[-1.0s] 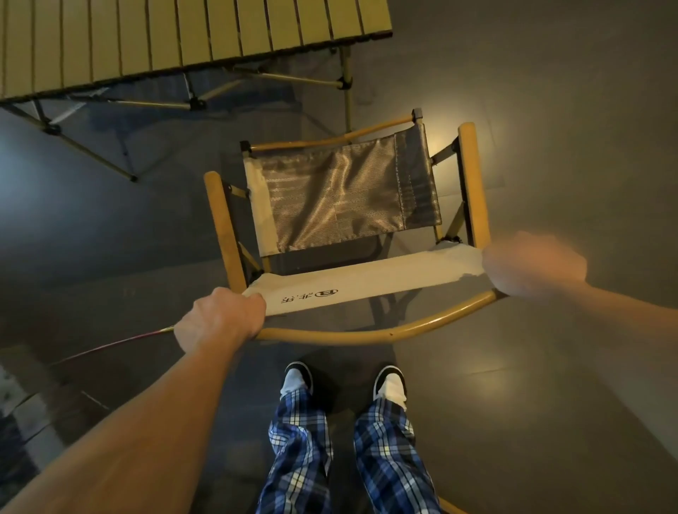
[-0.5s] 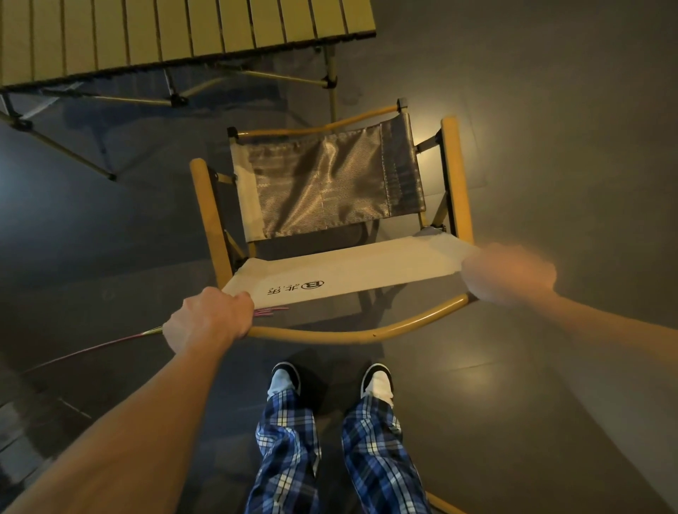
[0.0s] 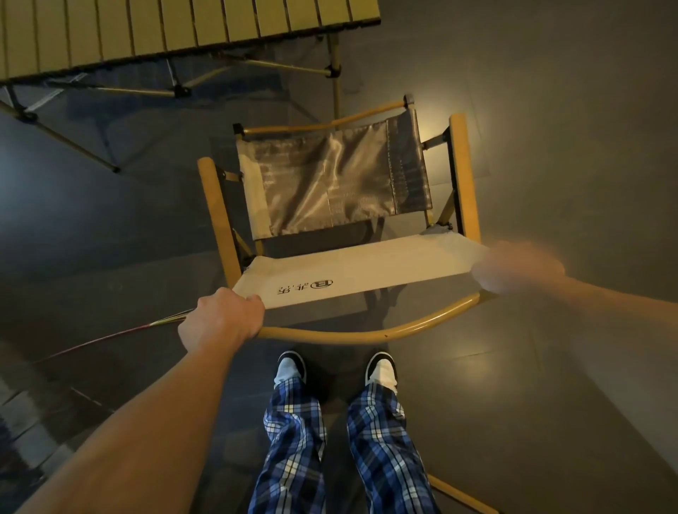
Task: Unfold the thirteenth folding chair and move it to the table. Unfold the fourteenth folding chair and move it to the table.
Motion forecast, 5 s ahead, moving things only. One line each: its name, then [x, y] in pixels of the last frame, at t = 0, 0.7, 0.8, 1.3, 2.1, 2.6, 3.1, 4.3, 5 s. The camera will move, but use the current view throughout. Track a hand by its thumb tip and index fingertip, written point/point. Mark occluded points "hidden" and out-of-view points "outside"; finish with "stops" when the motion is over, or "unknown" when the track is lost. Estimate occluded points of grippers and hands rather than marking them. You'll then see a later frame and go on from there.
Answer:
folding chair with shiny grey-brown seat: [341, 233] [344, 232] [339, 232] [343, 274] stops
folding chair with beige canvas seat: [461, 495] [461, 495] [461, 495] [461, 495] outside outside outside outside hidden
left hand: [249, 293]/[229, 308] [309, 266]/[298, 281] [359, 265]/[346, 276] outside outside outside outside outside unknown
right hand: [487, 267]/[495, 267] [493, 246]/[500, 241] [524, 268]/[538, 259] outside outside outside outside outside unknown

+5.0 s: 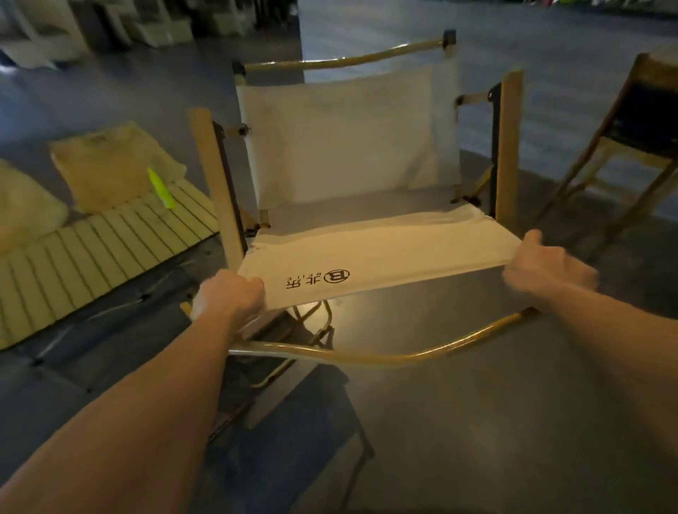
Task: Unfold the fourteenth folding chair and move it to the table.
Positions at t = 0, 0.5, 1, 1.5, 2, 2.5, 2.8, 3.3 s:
folding chair with beige canvas seat: [360, 212] [33, 273] outside outside [41, 430] [82, 415] [90, 412] [83, 407]
left hand: [253, 279]/[241, 293] outside outside outside outside [11, 513]/outside [21, 508]/outside [15, 495]/outside
right hand: [514, 264]/[533, 240] [208, 256]/[219, 233] [121, 317]/[130, 294] [143, 380]/[149, 360] [163, 381]/[169, 364] [180, 380]/[187, 369] [182, 381]/[188, 373] [173, 370]/[178, 366]

